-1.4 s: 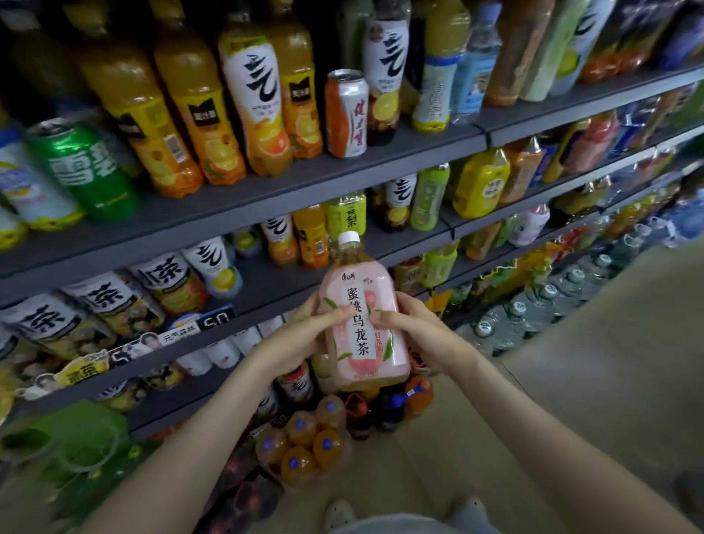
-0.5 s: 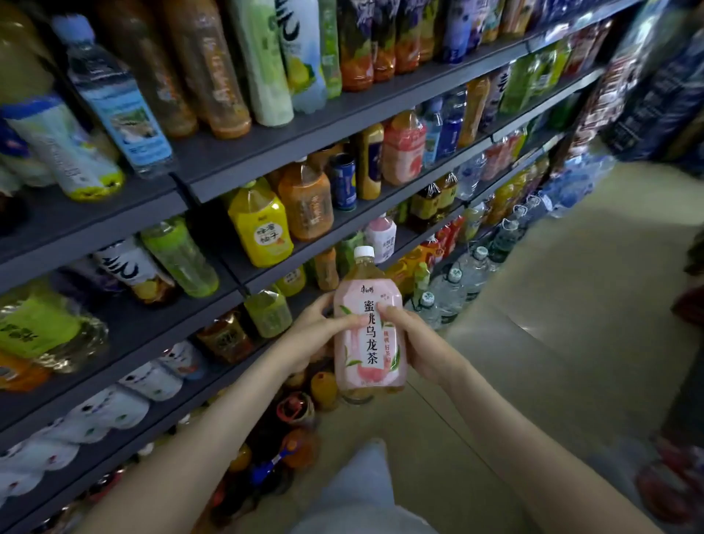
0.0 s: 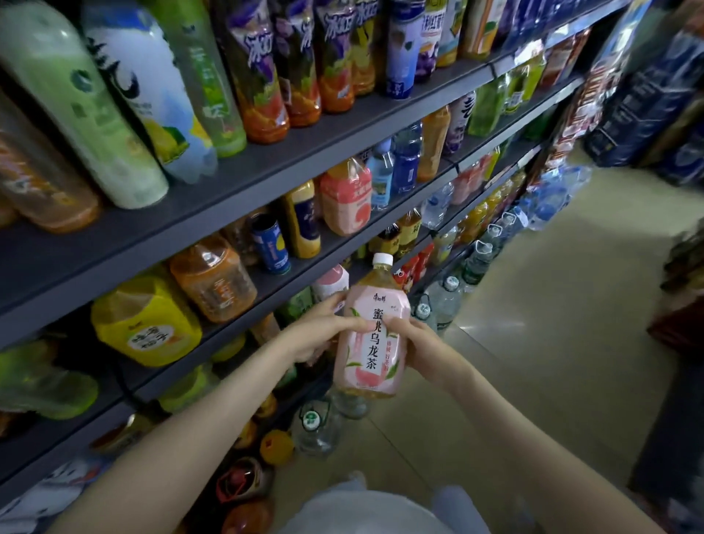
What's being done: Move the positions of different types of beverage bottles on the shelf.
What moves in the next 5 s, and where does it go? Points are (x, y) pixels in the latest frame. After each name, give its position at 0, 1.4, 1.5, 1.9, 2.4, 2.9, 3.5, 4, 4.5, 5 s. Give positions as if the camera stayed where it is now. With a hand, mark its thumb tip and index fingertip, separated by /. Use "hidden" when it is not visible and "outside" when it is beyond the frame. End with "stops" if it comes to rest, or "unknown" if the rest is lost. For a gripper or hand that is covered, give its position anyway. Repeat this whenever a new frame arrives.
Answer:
pink peach oolong tea bottle: (373, 333) (480, 252) (494, 243) (555, 213) (567, 207) (553, 245) (502, 291) (499, 268) (454, 322) (445, 326)
left hand: (376, 326)/(366, 297) (493, 242)/(471, 232) (511, 235)/(484, 219) (573, 209)/(537, 203) (585, 203)/(544, 199) (571, 246)/(533, 239) (527, 292)/(481, 281) (520, 278)/(469, 259) (473, 338)/(421, 313) (413, 348)/(380, 336)
right hand: (381, 321)/(370, 321) (493, 233)/(473, 244) (510, 227)/(489, 235) (571, 202)/(559, 204) (585, 193)/(563, 200) (571, 235)/(542, 239) (524, 281)/(485, 266) (498, 235)/(496, 230) (445, 294)/(454, 287) (436, 308)/(443, 300)

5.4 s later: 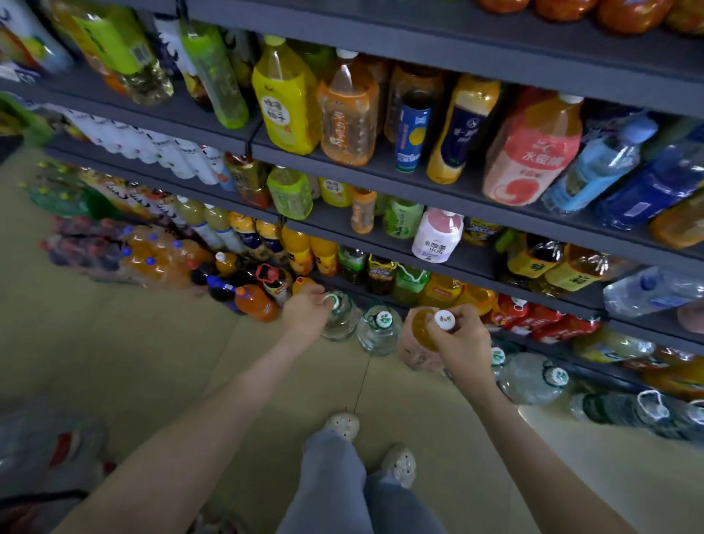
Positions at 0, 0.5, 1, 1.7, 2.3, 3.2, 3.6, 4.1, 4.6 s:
pink peach oolong tea bottle: (425, 338) (316, 255) (308, 226) (280, 191) stops
large green jasmine tea bottle: (290, 192) (290, 192) (296, 180) (230, 215) (191, 147) (329, 176) (301, 137) (291, 106) (288, 102)
large yellow honey pomelo bottle: (287, 99) (287, 99) (287, 99) (287, 99) (287, 99) (280, 99) (199, 132) (127, 125) (169, 127)
left hand: (328, 295)/(320, 286) (254, 234)/(243, 219) (312, 200)/(271, 174) (237, 220)/(202, 205) (169, 172)/(153, 128) (286, 110)/(279, 57) (218, 147)/(200, 112) (163, 147)/(133, 108) (203, 150)/(187, 111)
right hand: (428, 316)/(443, 318) (332, 242)/(337, 247) (322, 212)/(323, 222) (280, 160)/(285, 177) (127, 165)/(175, 121) (296, 171)/(348, 151) (263, 137)/(308, 106) (264, 107)/(308, 64) (295, 105)/(296, 52)

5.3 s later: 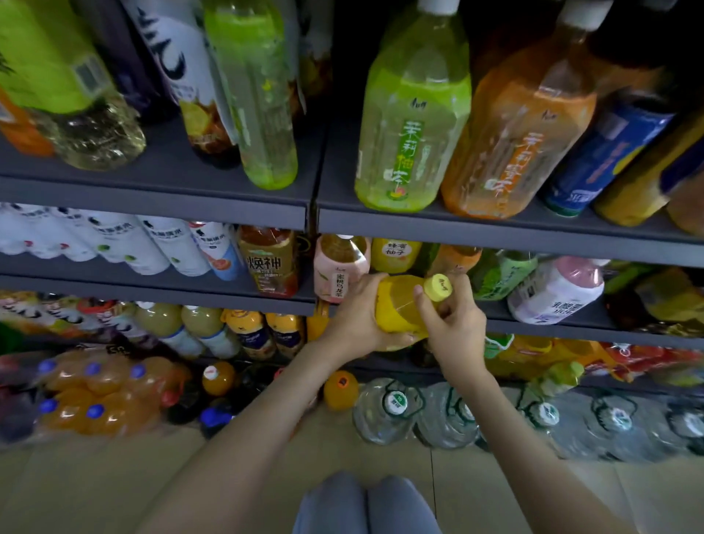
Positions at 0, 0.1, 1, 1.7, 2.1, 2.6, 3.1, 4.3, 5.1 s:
large yellow honey pomelo bottle: (408, 304) (400, 293) (402, 270) (395, 280) stops
left hand: (414, 336)/(391, 272) (410, 323)/(381, 262) (358, 302)/(331, 261) unknown
right hand: (417, 291)/(434, 292) (411, 279)/(427, 281) (384, 298)/(393, 274) unknown

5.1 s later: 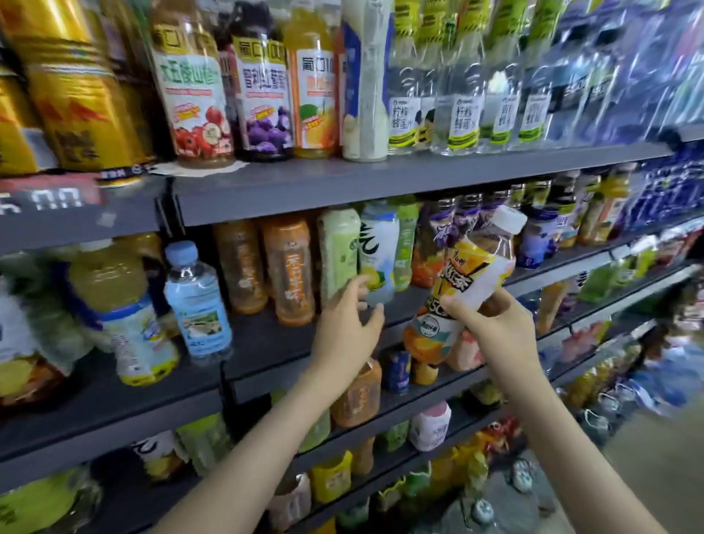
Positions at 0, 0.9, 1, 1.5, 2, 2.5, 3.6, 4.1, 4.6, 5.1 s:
yellow and white iced tea bottle: (462, 286) (588, 253) (608, 251) (669, 224) (663, 214) (644, 210) (551, 211) (634, 204) (634, 204) hidden
purple grape juice bottle: (562, 209) (562, 209) (562, 209) (562, 209) (564, 205) (574, 207) (563, 230) (605, 234) (658, 210) (429, 31)
left hand: (380, 302)/(370, 274) (518, 272)/(514, 244) (538, 270)/(535, 242) (624, 225)/(606, 204) (588, 207)/(582, 182) (584, 216)/(580, 187) (598, 221)/(563, 202) (638, 231)/(618, 198) (702, 249)/(696, 193) (496, 94)/(471, 72)
right hand: (443, 295)/(454, 293) (575, 257)/(586, 262) (594, 256)/(609, 267) (659, 231)/(659, 232) (650, 228)/(655, 222) (634, 224)/(631, 216) (550, 229)/(554, 207) (658, 234)/(607, 221) outside/(697, 214) (533, 93)/(504, 65)

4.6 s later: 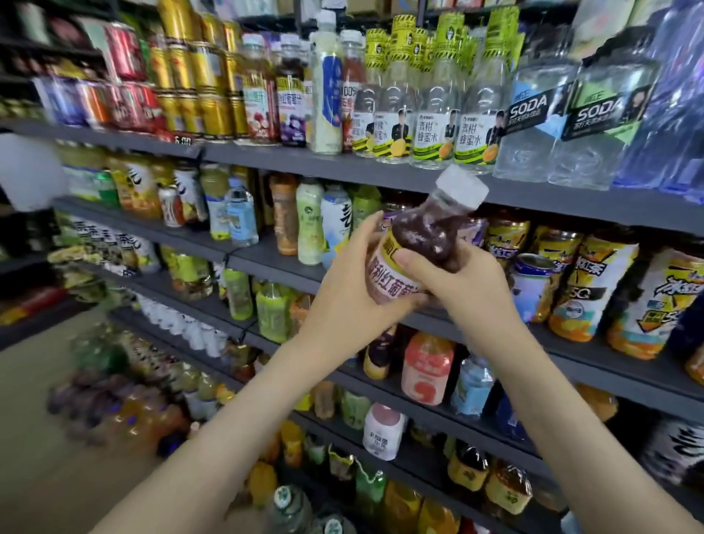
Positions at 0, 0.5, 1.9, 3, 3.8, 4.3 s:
purple grape juice bottle: (420, 240) (245, 75) (272, 99) stops
white drink bottle with blue label: (326, 88) (326, 88) (199, 164) (196, 218) (217, 208) (203, 204)
left hand: (423, 293)/(393, 215) (260, 108)/(249, 95) (192, 204)/(190, 178) (175, 225)/(182, 212) (228, 218)/(232, 208) (160, 204)/(153, 185)
right hand: (394, 255)/(405, 243) (284, 108)/(307, 90) (179, 197)/(192, 185) (180, 230)/(190, 220) (200, 222)/(211, 211) (184, 216)/(202, 209)

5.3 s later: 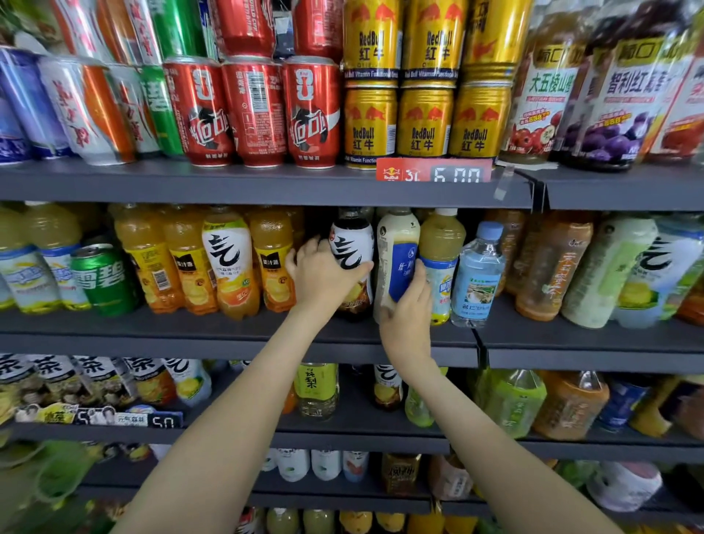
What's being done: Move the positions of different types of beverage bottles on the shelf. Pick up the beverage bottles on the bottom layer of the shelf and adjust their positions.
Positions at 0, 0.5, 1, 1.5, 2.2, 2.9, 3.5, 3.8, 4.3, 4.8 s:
left hand: (369, 258)/(335, 244) (369, 258)/(334, 251) (387, 287)/(386, 259) (572, 287)/(565, 262) outside outside outside outside outside outside
right hand: (386, 306)/(417, 263) (388, 314)/(407, 250) (418, 290)/(422, 263) (636, 279)/(629, 263) outside outside outside outside outside outside

